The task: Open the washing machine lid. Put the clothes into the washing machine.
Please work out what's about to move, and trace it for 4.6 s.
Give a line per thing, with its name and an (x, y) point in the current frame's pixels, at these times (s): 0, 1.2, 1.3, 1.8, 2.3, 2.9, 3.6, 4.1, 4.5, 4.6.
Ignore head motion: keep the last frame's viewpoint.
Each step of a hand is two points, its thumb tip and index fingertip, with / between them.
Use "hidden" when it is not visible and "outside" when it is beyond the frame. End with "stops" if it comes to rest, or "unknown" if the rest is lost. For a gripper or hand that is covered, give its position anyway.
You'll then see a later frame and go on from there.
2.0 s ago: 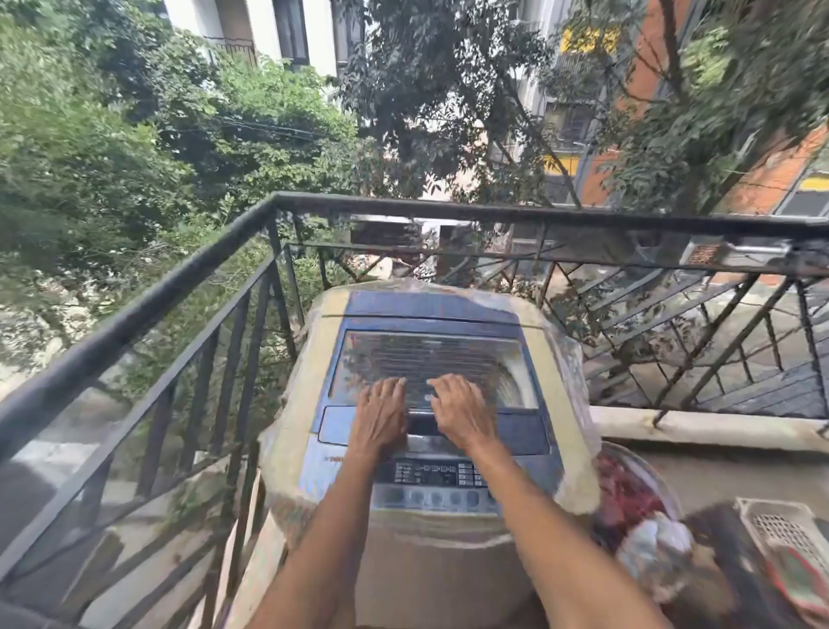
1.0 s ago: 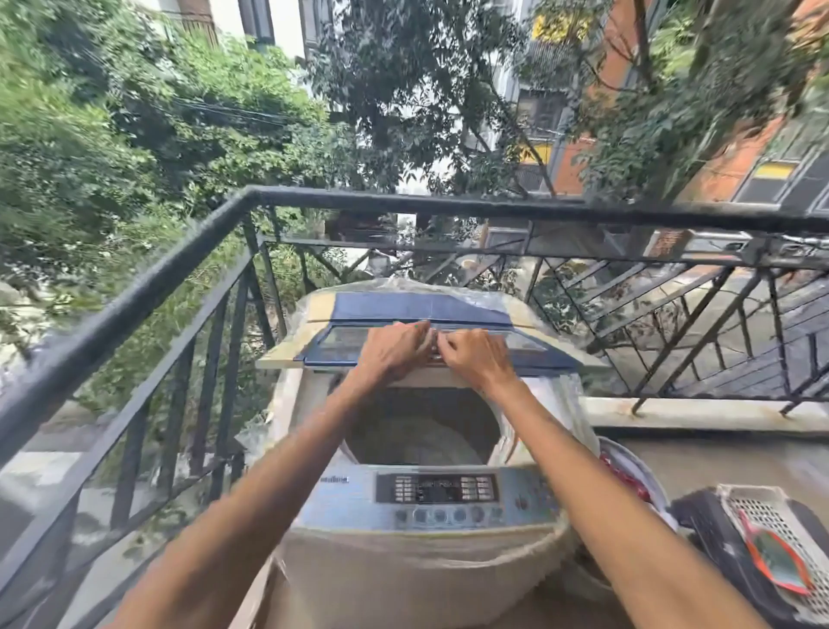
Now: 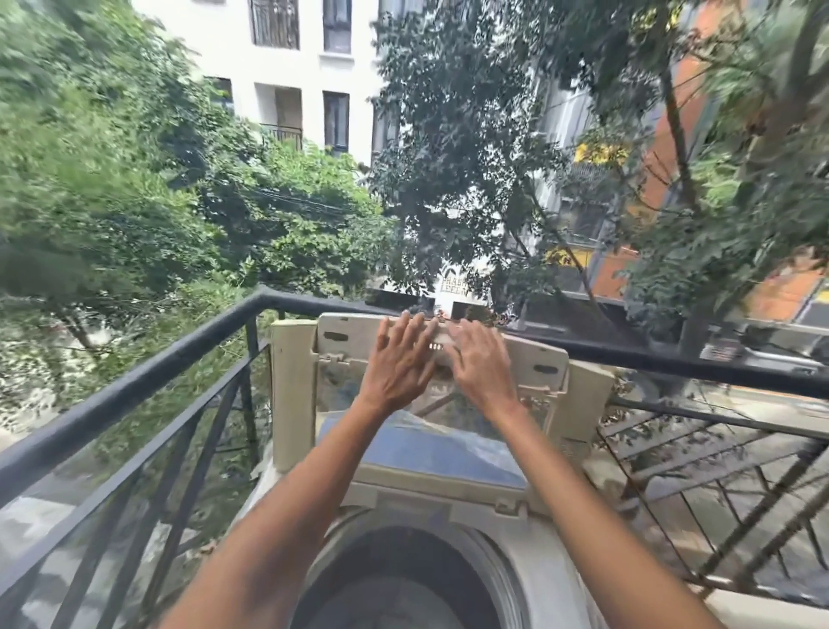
washing machine lid with glass window: (434, 409) (350, 385) stops
left hand: (433, 357)/(429, 323) (524, 590)/(510, 521) outside/(566, 582) outside outside outside outside outside outside/(779, 566) outside/(802, 571)
right hand: (448, 346)/(449, 325) (543, 583)/(560, 543) outside/(604, 602) outside outside outside outside outside outside outside

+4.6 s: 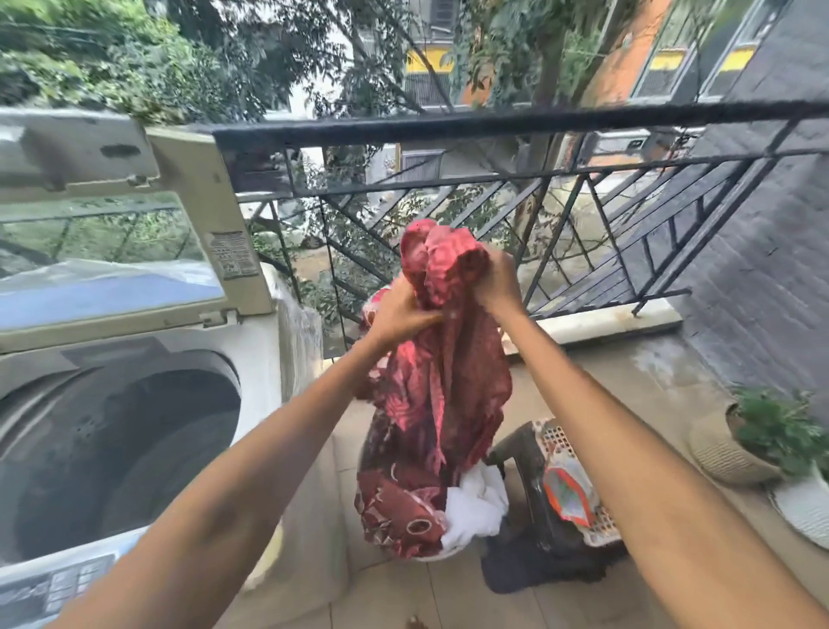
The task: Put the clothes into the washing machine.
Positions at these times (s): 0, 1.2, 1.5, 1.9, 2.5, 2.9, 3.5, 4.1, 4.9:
red leaf-patterned curtain: (440, 370) (424, 298) (436, 245) (410, 276) (366, 290) (283, 290) outside outside (68, 386)
left hand: (461, 309)/(435, 281) (371, 227)/(369, 223) (362, 265)/(361, 245) (361, 105)/(325, 55) (338, 9)/(347, 7) outside unknown
right hand: (470, 260)/(467, 271) (501, 188)/(486, 172) (507, 43)/(485, 51) (447, 7)/(419, 10) (389, 129)/(399, 97) (310, 187)/(303, 177) outside outside (92, 320)/(116, 320)

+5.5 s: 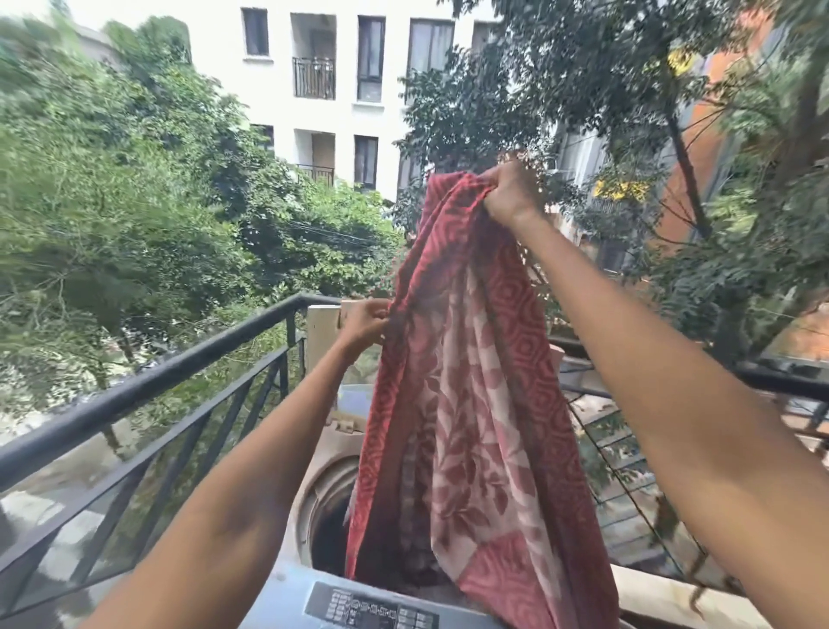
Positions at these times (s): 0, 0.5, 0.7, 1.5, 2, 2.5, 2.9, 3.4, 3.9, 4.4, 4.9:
red leaf-patterned curtain: (473, 409) (452, 504) (449, 508) (444, 479) (440, 492) (442, 448) (436, 454) (432, 481) (447, 417) (422, 418) (417, 422)
left hand: (398, 323)/(400, 320) (418, 381)/(422, 371) (415, 389)/(416, 384) (383, 353)/(388, 338) (417, 361)/(417, 357) (382, 344)/(376, 343) (376, 296)/(374, 284) (393, 324)/(396, 323) (422, 290)/(416, 268) (410, 242)/(410, 250) (375, 308)/(373, 302)
right hand: (479, 184)/(473, 196) (436, 367)/(428, 353) (445, 410)/(441, 370) (435, 314)/(427, 310) (451, 433)/(458, 398) (460, 272)/(452, 267) (415, 280)/(407, 274) (453, 430)/(458, 404) (442, 185)/(436, 184) (434, 297)/(453, 278) (441, 311)/(443, 311)

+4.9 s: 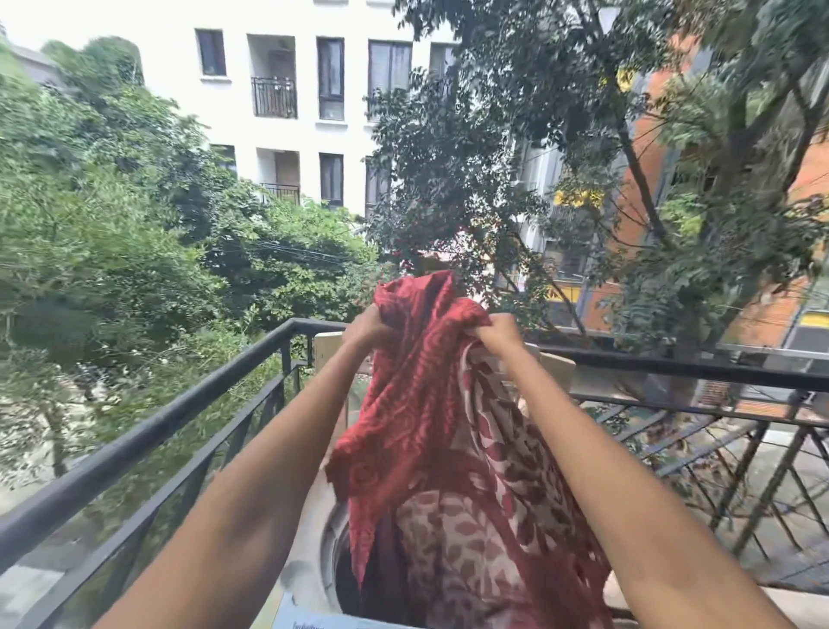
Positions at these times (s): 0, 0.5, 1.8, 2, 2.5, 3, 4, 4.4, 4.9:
red leaf-patterned curtain: (447, 447) (426, 419) (466, 533) (491, 570) (478, 551) (406, 479) (433, 594) (426, 598) (445, 601)
left hand: (392, 334)/(388, 327) (370, 327)/(380, 324) (456, 433)/(457, 435) (477, 490)/(474, 496) (458, 474)/(467, 472) (387, 391)/(394, 384) (430, 528)/(431, 517) (414, 574)/(404, 557) (560, 520)/(566, 515)
right hand: (462, 333)/(465, 334) (447, 238)/(436, 219) (500, 500)/(495, 491) (539, 534)/(542, 516) (515, 475)/(512, 472) (448, 378)/(446, 375) (443, 534)/(436, 519) (448, 601)/(442, 605) (588, 521)/(579, 513)

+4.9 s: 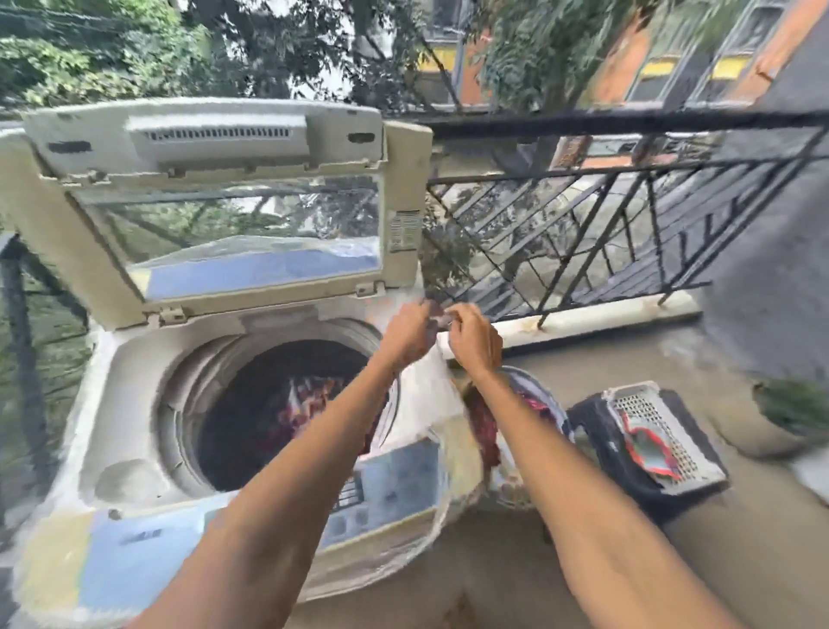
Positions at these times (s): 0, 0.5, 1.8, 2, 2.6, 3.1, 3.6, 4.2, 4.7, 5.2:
small white cloth: (514, 434) (531, 442) (523, 283) (510, 270) (380, 229) (294, 352) (319, 419) (306, 449) stops
left hand: (428, 325)/(435, 318) (525, 439)/(518, 433) (578, 153)/(567, 157) (569, 95)/(567, 83) outside (196, 231)/(200, 239) (264, 407)/(268, 408) (462, 339)/(466, 338) (529, 445)/(529, 445) (511, 440)/(514, 436)
right hand: (456, 320)/(447, 313) (561, 440)/(553, 430) (574, 205)/(586, 208) (536, 204)/(548, 197) outside/(414, 18) (326, 286)/(324, 287) (316, 436)/(309, 424) (475, 338)/(470, 333) (559, 459)/(554, 447) (542, 447)/(544, 452)

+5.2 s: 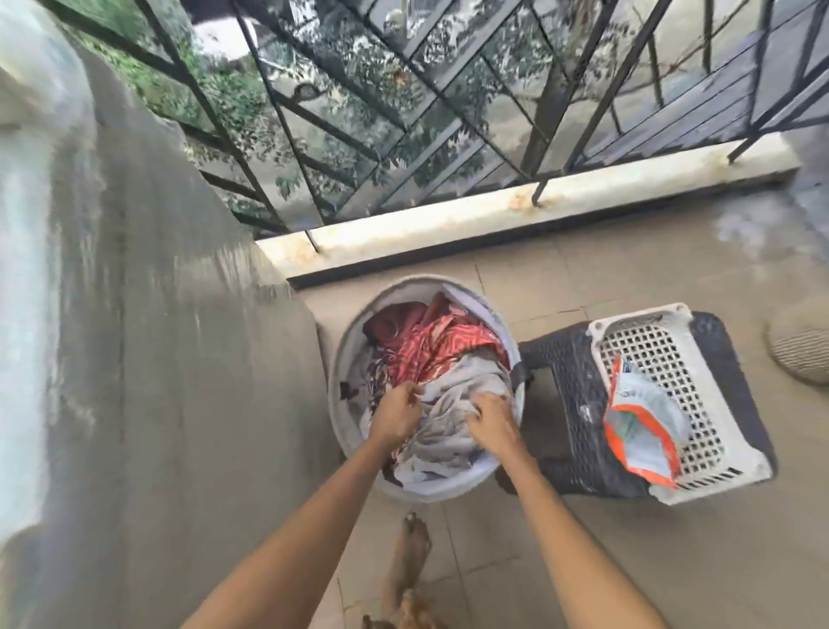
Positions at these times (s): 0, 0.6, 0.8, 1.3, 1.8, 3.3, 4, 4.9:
large gray cloth: (449, 418) (436, 399) (425, 411) (53, 564) hidden hidden hidden hidden
left hand: (413, 405)/(423, 397) (408, 389)/(410, 378) (412, 345)/(421, 340) (330, 58)/(356, 47) unknown
right hand: (468, 413)/(471, 418) (482, 333)/(482, 348) (498, 336)/(511, 360) outside unknown

